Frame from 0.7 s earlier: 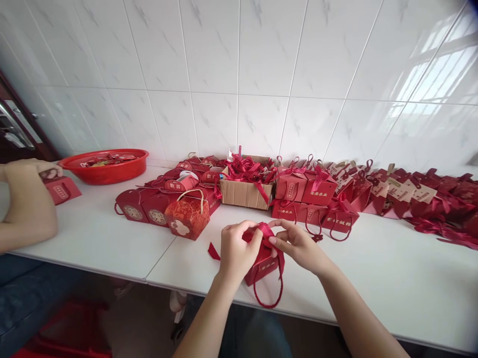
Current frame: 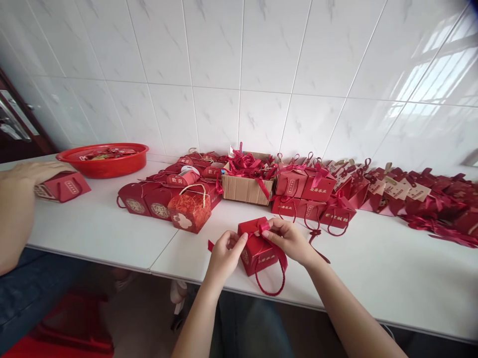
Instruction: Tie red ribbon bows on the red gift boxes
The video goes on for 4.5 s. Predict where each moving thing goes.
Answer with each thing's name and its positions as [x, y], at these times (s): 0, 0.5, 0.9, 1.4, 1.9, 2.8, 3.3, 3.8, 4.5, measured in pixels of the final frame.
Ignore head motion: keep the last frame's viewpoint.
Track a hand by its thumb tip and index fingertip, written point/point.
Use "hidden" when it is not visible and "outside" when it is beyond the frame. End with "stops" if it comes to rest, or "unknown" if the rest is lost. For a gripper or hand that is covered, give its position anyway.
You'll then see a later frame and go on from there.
red gift box with gold lettering and cord handle: [258, 248] [260, 250] [260, 255] [258, 252] [260, 253] [257, 255] [254, 258] stops
red satin ribbon: [261, 229] [260, 230] [257, 230] [263, 225] [258, 229] [258, 232] [258, 235] stops
left hand: [249, 235]/[241, 246] [249, 237]/[238, 240] [267, 210]/[266, 210] [259, 224]/[258, 225] [255, 231]/[252, 231] [252, 227]/[253, 227] [254, 237]/[256, 237] [251, 238]/[256, 239] [249, 235]/[254, 236]
right hand: [263, 232]/[260, 235] [263, 228]/[258, 231] [260, 236]/[261, 247] [260, 228]/[268, 244] [261, 227]/[264, 228] [260, 233]/[253, 238] [263, 236]/[255, 245] [272, 234]/[258, 225] [263, 228]/[256, 231]

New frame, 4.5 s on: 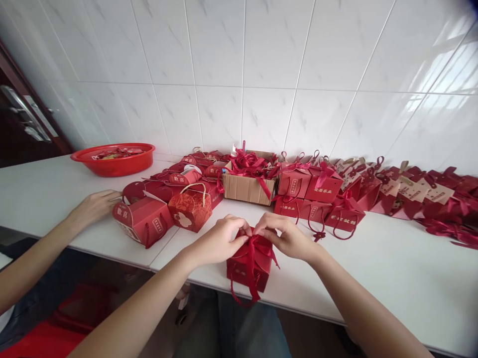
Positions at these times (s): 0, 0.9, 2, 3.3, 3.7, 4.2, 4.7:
red satin ribbon: [252, 238] [256, 244] [255, 242] [261, 241] [263, 238] [263, 241] [259, 243]
left hand: [246, 236]/[251, 237] [247, 243]/[246, 244] [251, 231]/[247, 241] [259, 243]/[237, 240] [263, 232]/[255, 236] [266, 233]/[252, 242] [266, 233]/[255, 241]
right hand: [260, 230]/[252, 233] [264, 241]/[249, 254] [267, 231]/[266, 226] [271, 222]/[272, 229] [277, 218]/[278, 229] [274, 248]/[289, 266] [265, 276]/[256, 259]

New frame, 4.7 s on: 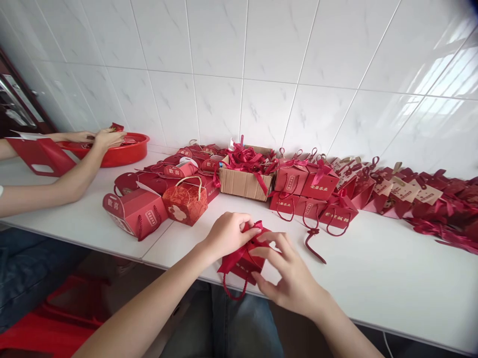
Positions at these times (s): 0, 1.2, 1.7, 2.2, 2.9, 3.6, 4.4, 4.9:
left hand: [261, 228]/[250, 236] [260, 232]/[250, 237] [241, 226]/[232, 235] [235, 234]/[237, 237] [240, 234]/[236, 239] [254, 224]/[253, 227] [255, 235]/[247, 235] [214, 232]/[210, 229]
right hand: [258, 271]/[250, 254] [260, 260]/[249, 259] [264, 224]/[261, 216] [258, 219]/[252, 220] [259, 222]/[253, 221] [262, 221]/[259, 218] [263, 221]/[266, 213] [244, 282]/[265, 235]

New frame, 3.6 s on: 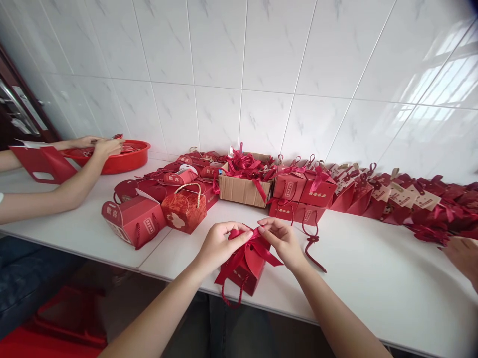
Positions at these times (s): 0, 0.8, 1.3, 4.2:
red satin ribbon: [252, 241] [251, 242] [245, 247] hidden
left hand: [253, 232]/[253, 235] [254, 243]/[246, 243] [213, 240]/[210, 237] [211, 239]/[207, 241]
right hand: [261, 229]/[259, 225] [262, 229]/[265, 221] [243, 293]/[264, 243] unknown

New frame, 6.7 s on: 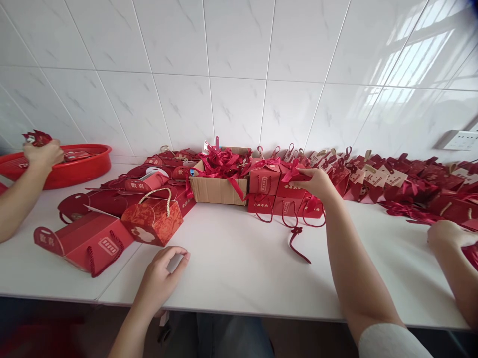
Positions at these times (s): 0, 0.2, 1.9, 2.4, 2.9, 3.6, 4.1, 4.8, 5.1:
red gift box with rounded end flaps: [87, 243] [87, 243] [124, 279] [146, 268] [161, 270] [190, 276] [194, 275] [202, 268] [199, 277]
long red satin ribbon: hidden hidden hidden hidden [258, 210] [187, 312] [220, 275] [235, 275] [229, 286]
left hand: [188, 255]/[186, 256] [188, 255]/[185, 257] [121, 288]/[69, 277] [156, 283]/[110, 265] unknown
right hand: [290, 184]/[293, 170] [292, 183]/[293, 168] [239, 194]/[240, 186] unknown

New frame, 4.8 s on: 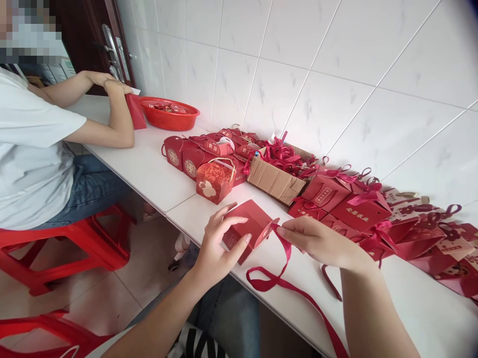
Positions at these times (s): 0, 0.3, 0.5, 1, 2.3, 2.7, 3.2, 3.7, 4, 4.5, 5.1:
long red satin ribbon: [285, 251] [276, 256] [274, 258] [273, 255] [260, 299] [283, 300] [276, 340] [240, 271] [241, 256] [238, 255] [242, 261]
left hand: [245, 234]/[247, 223] [245, 245]/[260, 229] [244, 250]/[268, 229] [243, 250]/[268, 228] [247, 261]/[247, 254] [271, 322]/[274, 291] [279, 338]/[269, 337] [231, 253]/[227, 262] [227, 250]/[224, 243] [236, 253]/[235, 252] [235, 249]/[234, 262]
right hand: [276, 231]/[300, 245] [269, 236]/[286, 254] [267, 239]/[285, 254] [265, 235]/[286, 250] [270, 229]/[281, 221] [282, 239]/[299, 240] [272, 287]/[270, 300] [239, 247]/[241, 271] [243, 248]/[247, 269] [238, 261]/[234, 264] [239, 263]/[246, 266]

